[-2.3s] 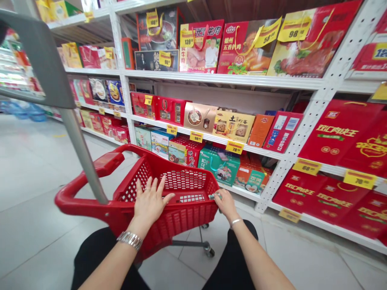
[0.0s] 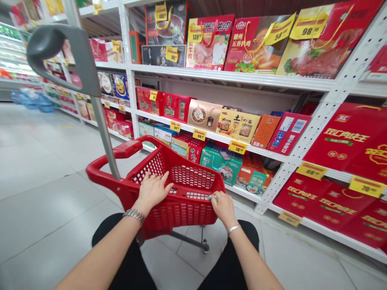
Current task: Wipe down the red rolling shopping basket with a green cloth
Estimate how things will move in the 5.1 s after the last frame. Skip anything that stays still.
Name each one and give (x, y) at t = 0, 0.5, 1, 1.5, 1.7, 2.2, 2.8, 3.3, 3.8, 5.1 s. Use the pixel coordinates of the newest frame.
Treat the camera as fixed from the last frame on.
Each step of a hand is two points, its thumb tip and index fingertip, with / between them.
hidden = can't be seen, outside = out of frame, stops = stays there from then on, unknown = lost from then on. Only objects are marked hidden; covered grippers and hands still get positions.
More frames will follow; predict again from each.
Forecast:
red rolling shopping basket: (174, 189) (182, 188) (177, 202) (177, 198) (177, 200) (176, 195) (174, 188) (170, 198) (171, 194) (187, 192)
green cloth: (212, 197) (206, 214) (168, 243) (195, 221) (189, 225) (189, 221) (182, 217) (190, 196) (170, 216) (175, 201)
left hand: (171, 183)/(167, 173) (175, 181)/(172, 174) (171, 199)/(172, 191) (172, 210)/(174, 202) (175, 226)/(179, 209) (173, 218)/(171, 200) (165, 211)/(163, 202) (138, 218)/(145, 209) (149, 204)/(151, 195) (164, 193)/(166, 186)
right hand: (212, 196)/(211, 200) (206, 212)/(204, 215) (173, 247)/(173, 245) (199, 221)/(197, 225) (191, 227)/(189, 230) (190, 221)/(188, 222) (183, 219)/(183, 220) (189, 191)/(190, 191) (163, 222)/(170, 215) (177, 202)/(180, 201)

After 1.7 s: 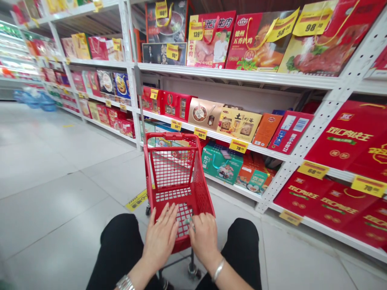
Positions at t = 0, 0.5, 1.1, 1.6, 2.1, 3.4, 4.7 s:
red rolling shopping basket: (178, 197) (176, 192) (175, 186) (171, 196) (172, 192) (188, 190) (187, 196)
green cloth: (190, 222) (189, 218) (182, 215) (191, 194) (171, 213) (176, 199) (214, 210)
left hand: (176, 224)/(180, 206) (174, 215)/(171, 198) (166, 209)/(164, 199) (140, 215)/(146, 206) (150, 201)/(153, 193) (165, 191)/(167, 184) (152, 191)/(156, 190)
right hand: (192, 224)/(189, 227) (190, 219)/(189, 220) (184, 216)/(184, 217) (190, 189)/(190, 189) (164, 219)/(171, 212) (178, 200)/(181, 199) (215, 202)/(216, 200)

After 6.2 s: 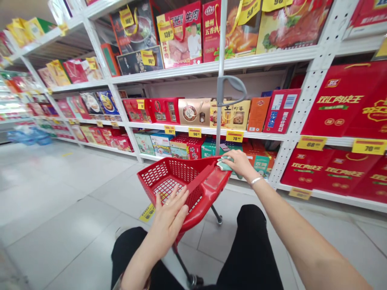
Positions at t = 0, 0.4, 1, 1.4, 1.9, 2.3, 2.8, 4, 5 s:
red rolling shopping basket: (184, 187) (178, 188) (169, 195) (179, 188) (181, 191) (187, 189) (186, 194) (180, 191) (170, 195)
green cloth: (225, 164) (216, 169) (185, 220) (203, 214) (198, 243) (193, 210) (215, 186) (193, 190) (201, 188)
left hand: (185, 207)/(191, 191) (169, 205)/(177, 190) (137, 204)/(143, 185) (158, 193)/(159, 178) (162, 206)/(169, 183) (167, 222)/(166, 193) (132, 208)/(134, 192) (139, 225)/(146, 210) (168, 201)/(163, 188)
right hand: (221, 161)/(221, 160) (214, 164)/(216, 168) (184, 219)/(185, 217) (205, 203)/(203, 202) (203, 226)/(200, 220) (184, 201)/(179, 205) (210, 183)/(211, 187) (200, 198)/(189, 187) (205, 201)/(196, 189)

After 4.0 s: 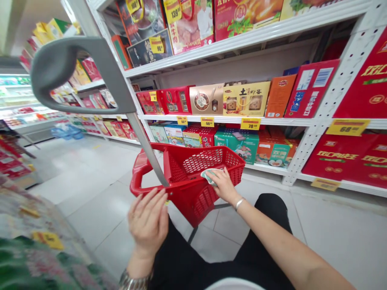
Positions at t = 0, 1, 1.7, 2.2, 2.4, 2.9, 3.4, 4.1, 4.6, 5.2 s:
red rolling shopping basket: (197, 177) (187, 181) (185, 180) (190, 179) (193, 174) (193, 177) (193, 174) (194, 171) (194, 175) (197, 186)
green cloth: (209, 176) (216, 175) (218, 173) (221, 181) (214, 185) (225, 201) (201, 197) (213, 202) (228, 197) (218, 227)
left hand: (164, 205)/(169, 193) (186, 186)/(180, 175) (187, 189)/(184, 180) (186, 182)/(181, 178) (202, 183)/(197, 174) (198, 184)/(199, 182) (195, 184)/(197, 185) (193, 178)/(194, 180) (195, 190)/(196, 189) (193, 198)/(188, 193)
right hand: (215, 184)/(205, 174) (220, 187)/(211, 176) (227, 179)/(215, 170) (228, 187)/(218, 176) (224, 193)/(214, 180) (239, 211)/(223, 196) (212, 205)/(199, 193) (225, 212)/(211, 198) (240, 201)/(224, 188) (236, 228)/(215, 216)

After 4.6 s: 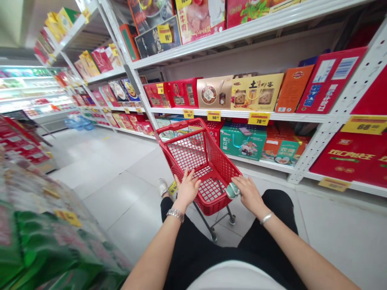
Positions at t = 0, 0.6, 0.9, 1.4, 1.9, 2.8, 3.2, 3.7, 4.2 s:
red rolling shopping basket: (200, 167) (202, 178) (201, 172) (207, 168) (208, 164) (203, 171) (200, 171) (202, 168) (199, 166)
green cloth: (232, 190) (222, 217) (223, 206) (221, 200) (231, 182) (223, 167) (214, 202) (221, 171) (209, 195)
left hand: (200, 181)/(200, 181) (198, 189)/(192, 184) (192, 184)/(190, 177) (200, 185)/(198, 178) (199, 182)/(197, 175) (207, 196)/(203, 187) (201, 192)/(197, 185) (211, 191)/(208, 186) (201, 191)/(201, 184)
right hand: (244, 194)/(229, 181) (238, 219)/(219, 206) (239, 212)/(219, 200) (233, 200)/(218, 196) (238, 185)/(224, 185) (228, 163)/(218, 161) (224, 200)/(211, 198) (225, 167)/(216, 166) (215, 197)/(207, 195)

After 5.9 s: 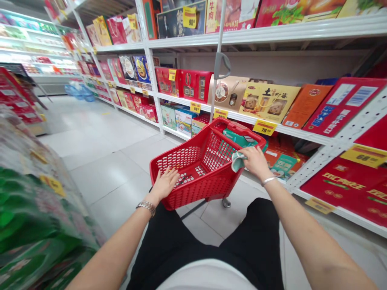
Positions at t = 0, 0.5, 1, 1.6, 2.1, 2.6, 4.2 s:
red rolling shopping basket: (200, 165) (205, 164) (209, 163) (216, 170) (221, 173) (217, 165) (203, 163)
green cloth: (238, 161) (216, 173) (206, 182) (232, 188) (244, 189) (246, 185) (238, 180)
left hand: (176, 176)/(178, 172) (180, 169)/(180, 168) (185, 178)/(189, 174) (223, 183)/(222, 177) (211, 176)/(209, 170) (217, 178)/(210, 170) (214, 165)/(207, 167)
right hand: (245, 158)/(237, 154) (221, 168)/(217, 167) (212, 176)/(205, 175) (240, 187)/(228, 180) (251, 191)/(238, 185) (251, 198)/(241, 185) (236, 181)/(231, 177)

